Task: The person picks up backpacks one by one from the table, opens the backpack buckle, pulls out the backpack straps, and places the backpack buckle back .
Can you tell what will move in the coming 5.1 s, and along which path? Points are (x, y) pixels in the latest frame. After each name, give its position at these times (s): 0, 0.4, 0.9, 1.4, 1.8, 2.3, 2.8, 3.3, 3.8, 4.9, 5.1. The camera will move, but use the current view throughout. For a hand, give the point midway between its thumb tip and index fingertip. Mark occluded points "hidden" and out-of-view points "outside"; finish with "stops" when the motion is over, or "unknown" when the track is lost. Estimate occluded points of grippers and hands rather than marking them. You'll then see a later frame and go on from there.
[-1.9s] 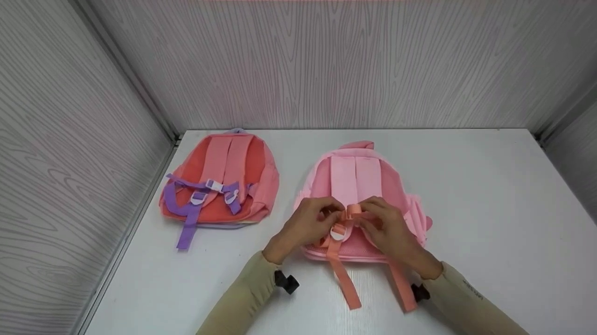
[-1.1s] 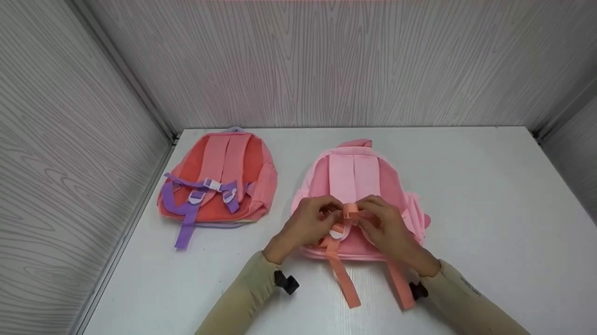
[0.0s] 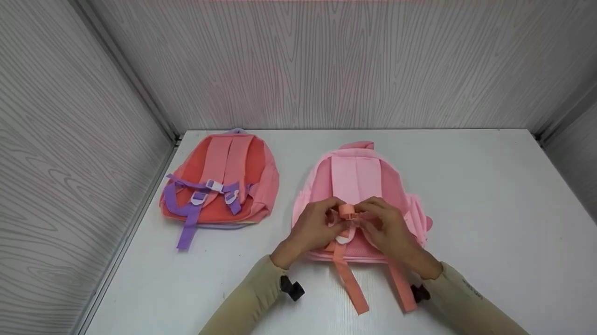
right hand: (348, 211) (348, 212) (348, 212) (351, 208) (343, 207) (335, 209) (343, 207) (347, 206) (356, 205) (375, 200) (381, 199)

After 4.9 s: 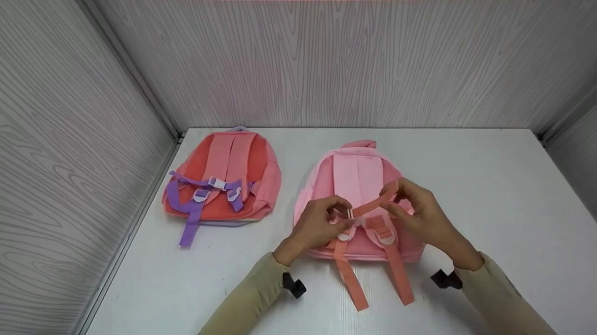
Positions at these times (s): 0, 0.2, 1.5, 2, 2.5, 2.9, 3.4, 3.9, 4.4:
left hand: (348, 211) (349, 212) (350, 210) (361, 209) (367, 209) (374, 209) (382, 209) (393, 209) (399, 209)
right hand: (377, 199) (383, 197) (406, 199) (410, 200) (411, 200) stops

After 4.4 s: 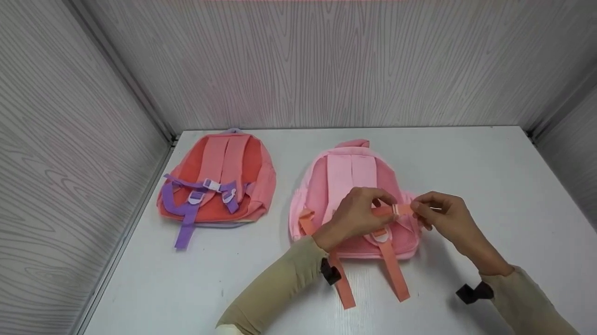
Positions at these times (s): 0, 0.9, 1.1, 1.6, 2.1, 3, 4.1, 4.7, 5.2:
left hand: (393, 206) (399, 207) (401, 208) (401, 210) (397, 209) (342, 191) (290, 206) (292, 207) (302, 206)
right hand: (407, 201) (406, 203) (406, 204) (406, 207) (407, 207) (414, 204) (413, 213) (413, 214) (423, 212)

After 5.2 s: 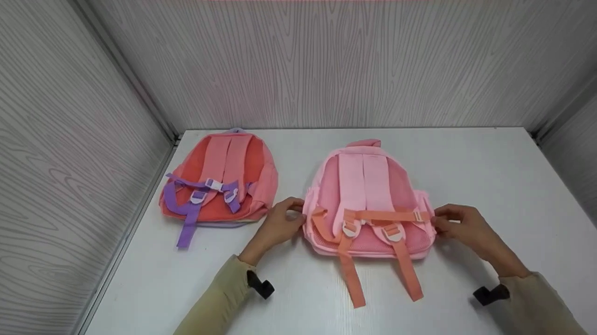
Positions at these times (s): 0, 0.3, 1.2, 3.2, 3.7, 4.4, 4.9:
light pink backpack with orange straps: (368, 201) (378, 199) (396, 191) (473, 173) (479, 170) stops
left hand: (304, 206) (313, 202) (335, 196) (420, 182) (427, 181) (410, 184) (377, 186)
right hand: (426, 213) (435, 210) (453, 202) unknown

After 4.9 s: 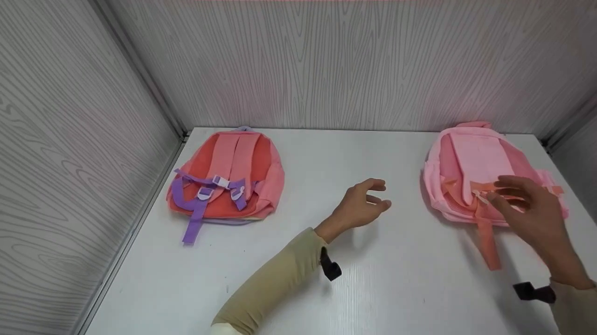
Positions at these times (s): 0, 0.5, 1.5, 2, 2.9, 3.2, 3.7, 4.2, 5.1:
coral backpack with purple straps: (229, 177) (229, 177) (229, 177) (229, 177) (229, 177) (230, 177) (230, 177) (238, 178) (267, 185)
left hand: (385, 189) (346, 182) (238, 165) (190, 159) (168, 170) (173, 174) (174, 175) (184, 178) (215, 186)
right hand: (487, 183) (431, 178) (347, 165) (328, 165) (278, 182) (267, 185) (267, 186) (275, 187) (305, 196)

